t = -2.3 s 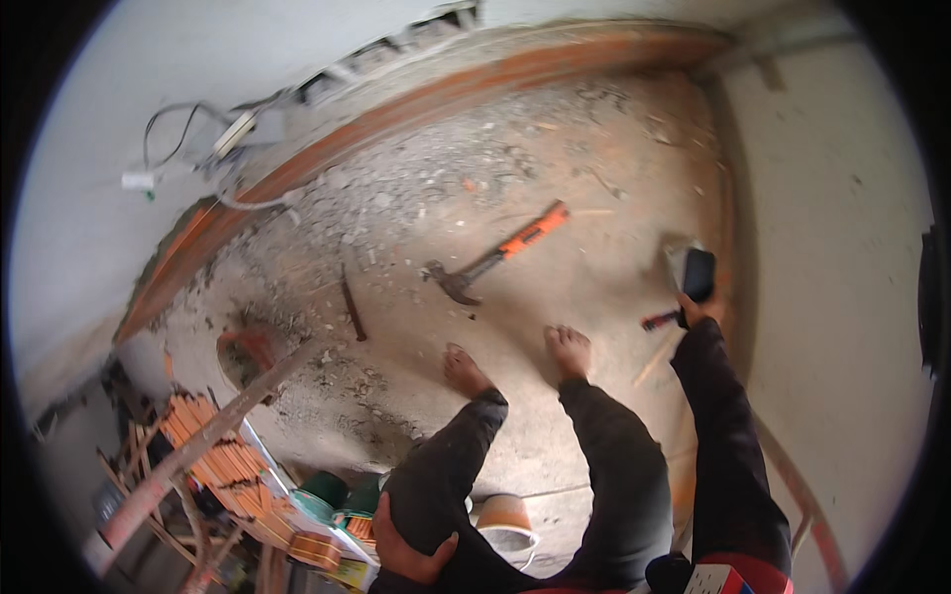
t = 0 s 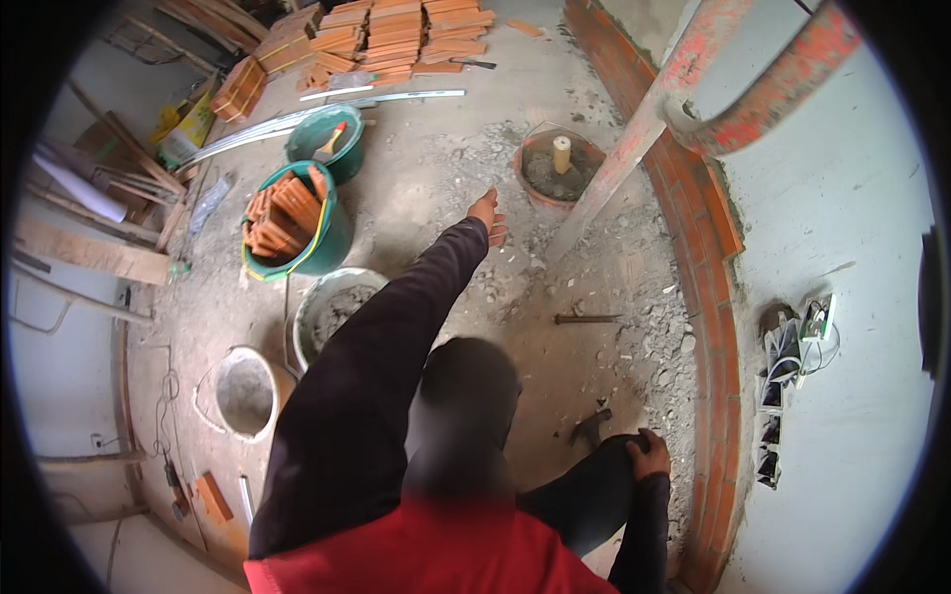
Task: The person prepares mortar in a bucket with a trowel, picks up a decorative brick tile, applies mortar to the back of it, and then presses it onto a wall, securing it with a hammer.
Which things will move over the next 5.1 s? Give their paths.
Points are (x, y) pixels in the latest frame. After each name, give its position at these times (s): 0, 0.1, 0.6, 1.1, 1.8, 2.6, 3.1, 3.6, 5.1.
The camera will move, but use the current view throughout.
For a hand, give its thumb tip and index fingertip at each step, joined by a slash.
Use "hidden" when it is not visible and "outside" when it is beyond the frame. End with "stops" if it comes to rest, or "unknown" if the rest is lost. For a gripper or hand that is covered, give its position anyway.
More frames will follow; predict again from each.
orange mortar bucket: (560, 169) (560, 169) (541, 188) (484, 260) stops
steel trowel with wooden handle: (560, 163) (560, 163) (544, 176) (499, 283) (479, 241) (513, 258) (517, 221) (543, 251) (560, 308)
left hand: (490, 187)/(495, 203) (509, 169)/(515, 185) (487, 178)/(514, 185) (451, 295)/(472, 293) (501, 406)/(497, 398) (492, 404)/(488, 399) (500, 408)/(495, 404) (499, 410)/(495, 403) (503, 392)/(505, 388)
right hand: (629, 445)/(642, 430) (628, 457)/(642, 439) (625, 456)/(639, 436) (536, 323)/(542, 284) (517, 242)/(517, 239) (548, 263)/(540, 259) (548, 237)/(547, 231) (567, 262)/(564, 250) (565, 329)/(561, 340)

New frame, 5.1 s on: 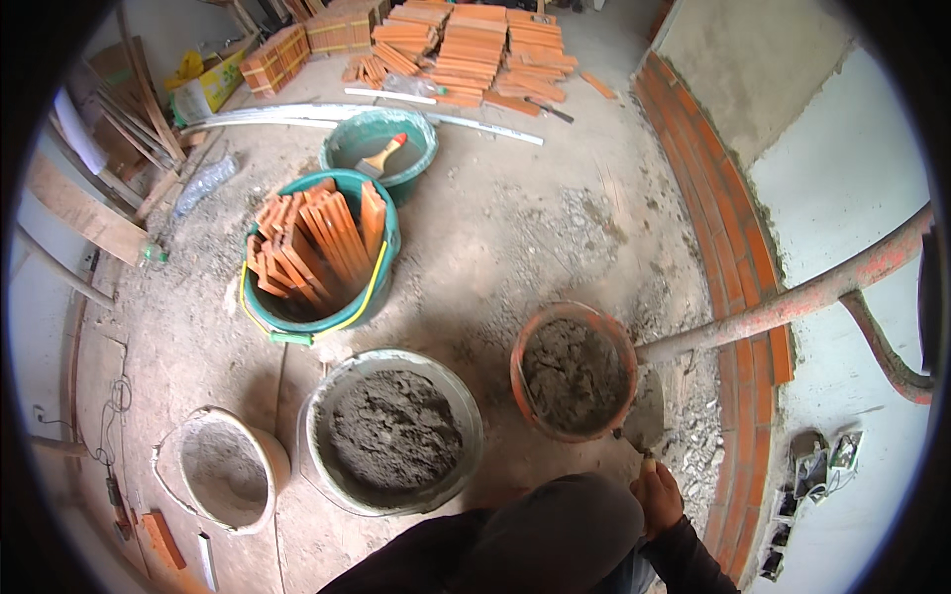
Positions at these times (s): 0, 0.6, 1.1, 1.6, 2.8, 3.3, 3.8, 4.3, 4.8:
steel trowel with wooden handle: (646, 438) (639, 425) (663, 379) (608, 389) (610, 339) (630, 397) (625, 382) (653, 400) (636, 418)
right hand: (651, 461)/(640, 469) (644, 454)/(634, 458) (680, 422)/(685, 407) (628, 421)/(630, 414) (638, 370)/(632, 361) (647, 434)/(652, 435) (632, 410)/(636, 406) (654, 421)/(660, 432) (640, 438)/(647, 447)

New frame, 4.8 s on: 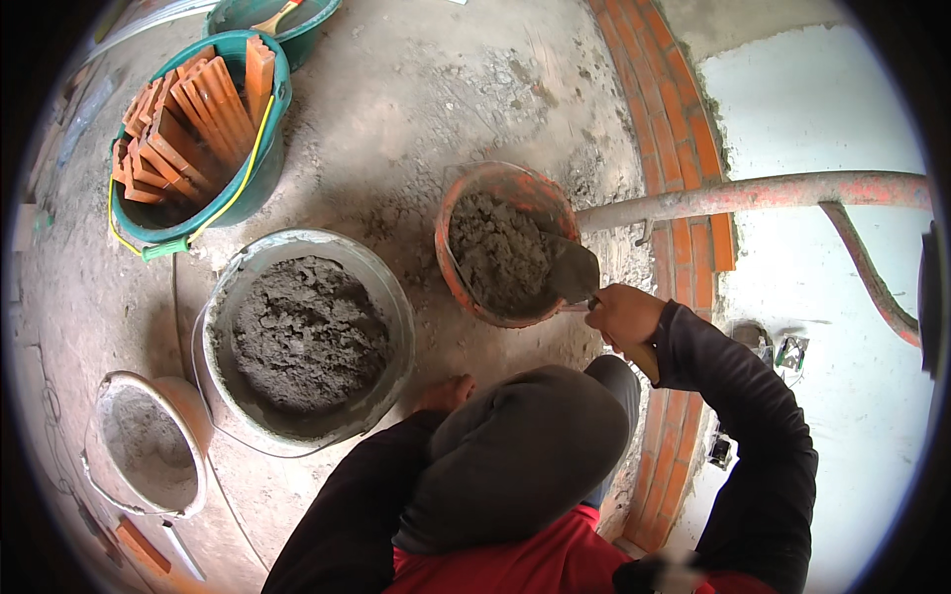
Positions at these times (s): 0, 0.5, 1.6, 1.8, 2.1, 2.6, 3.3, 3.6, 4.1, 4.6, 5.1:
steel trowel with wooden handle: (587, 294) (575, 230) (585, 258) (560, 267) (594, 276) (589, 292) (613, 293) (619, 312) (622, 326) (580, 365) (576, 376)
right hand: (594, 317)/(602, 327) (592, 268)/(607, 269) (617, 298)/(614, 292) (590, 301)/(589, 293) (615, 314)/(616, 302) (604, 331)/(613, 320) (623, 323)/(631, 327) (627, 356)/(639, 344) (654, 355)/(654, 339) (596, 396)/(594, 373) (591, 407)/(593, 393)

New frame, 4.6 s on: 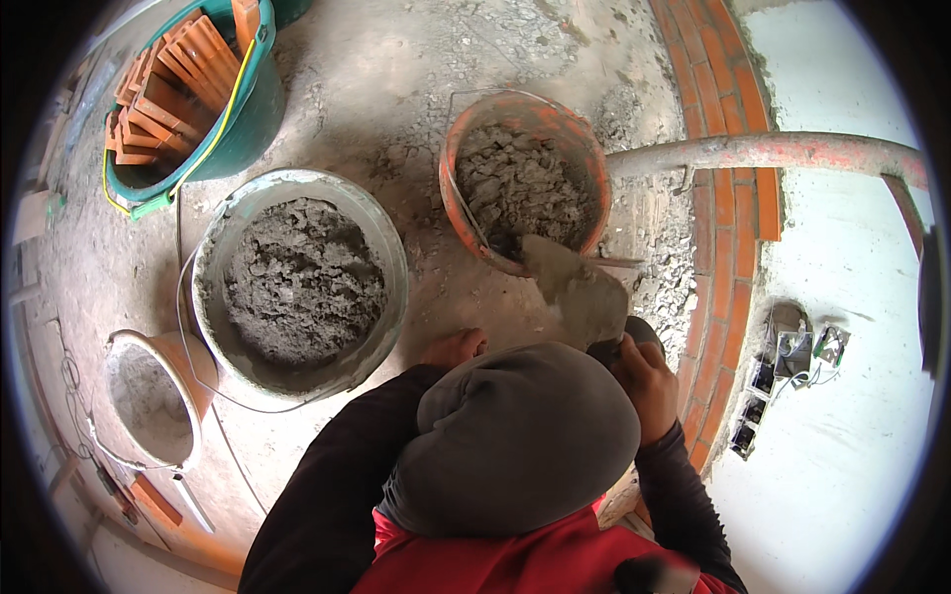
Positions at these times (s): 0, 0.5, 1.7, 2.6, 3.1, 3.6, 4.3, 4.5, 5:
orange mortar bucket: (525, 184) (525, 184) (525, 184) (525, 184) (525, 184) (525, 184) (525, 184) (525, 184) (502, 231)
steel trowel with wooden handle: (603, 327) (598, 338) (586, 231) (595, 204) (571, 220) (602, 235) (555, 113) (531, 162) (498, 236)
right hand: (619, 364)/(617, 337) (611, 376)/(614, 360) (605, 262)/(618, 268) (601, 222)/(620, 231) (579, 240)/(593, 235) (615, 245)/(630, 265) (576, 133)/(581, 130) (557, 171)/(560, 171) (548, 258)/(544, 237)

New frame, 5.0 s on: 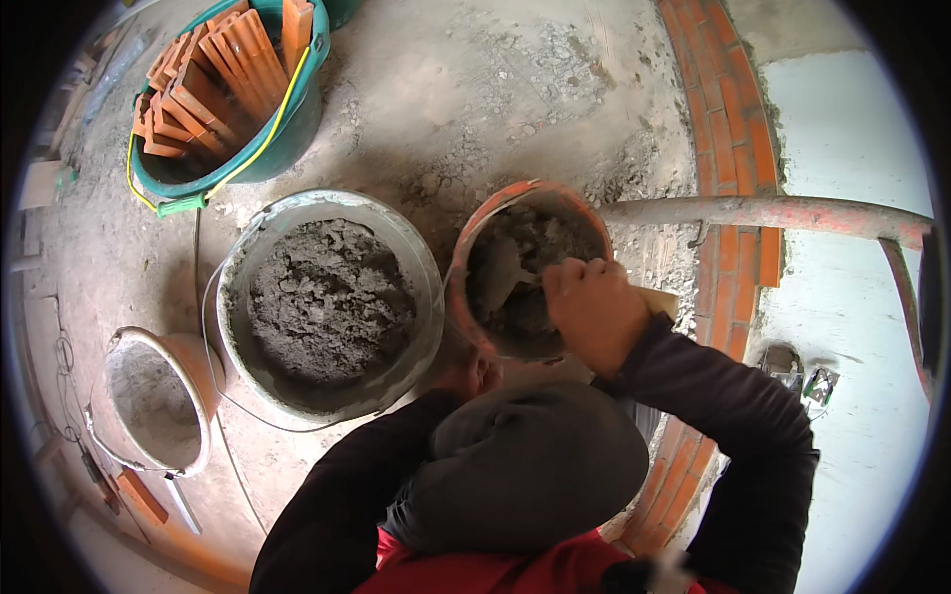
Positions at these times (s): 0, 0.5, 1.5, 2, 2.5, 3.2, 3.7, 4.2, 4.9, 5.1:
steel trowel with wooden handle: (532, 278) (592, 215) (575, 307) (571, 323) (602, 280) (607, 250) (586, 291) (593, 292) (573, 328) (564, 327)
left hand: (490, 372)/(485, 363) (488, 347)/(479, 339) (489, 346)/(481, 322) (489, 339)/(480, 317) (483, 328)/(483, 312) (489, 342)/(477, 311) (495, 335)/(489, 312) (488, 338)/(481, 310) (486, 340)/(480, 313) (495, 339)/(482, 308)
right hand: (577, 302)/(574, 282) (624, 250)/(620, 241) (585, 328)/(592, 315) (568, 344)/(578, 344) (616, 338)/(621, 322) (625, 304)/(635, 297) (597, 339)/(610, 331) (606, 328)/(616, 321) (579, 358)/(587, 354) (561, 351)/(566, 354)

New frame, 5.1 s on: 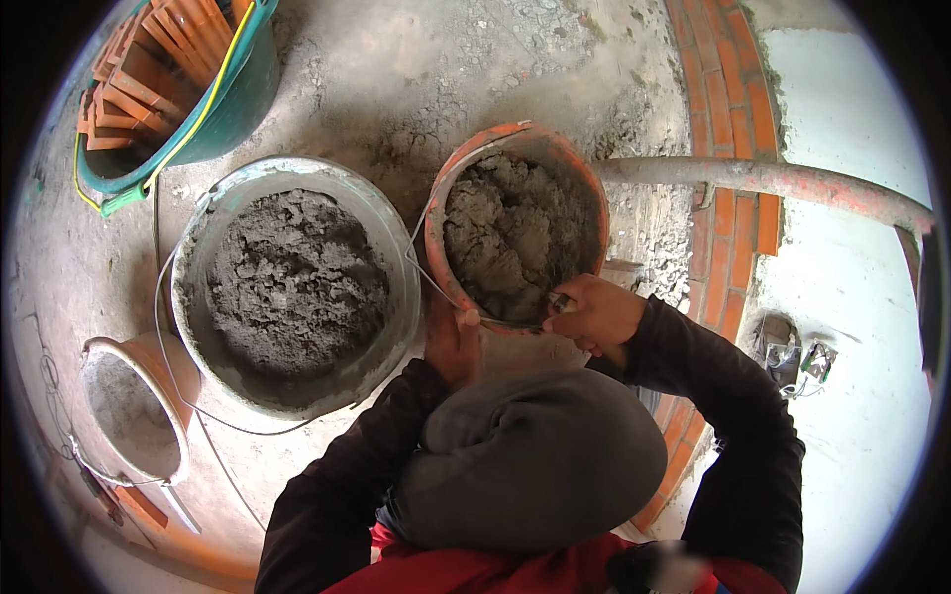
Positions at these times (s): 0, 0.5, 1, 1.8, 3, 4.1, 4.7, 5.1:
steel trowel with wooden handle: (553, 300) (583, 275) (576, 272) (561, 215) (571, 227) (586, 245) (640, 222) (631, 294)
right hand: (550, 329)/(556, 330) (598, 315)/(606, 298) (598, 296)/(615, 309) (590, 260)/(589, 249) (595, 282)/(599, 278) (602, 286)/(611, 279) (680, 253)/(684, 248) (665, 320)/(672, 319)

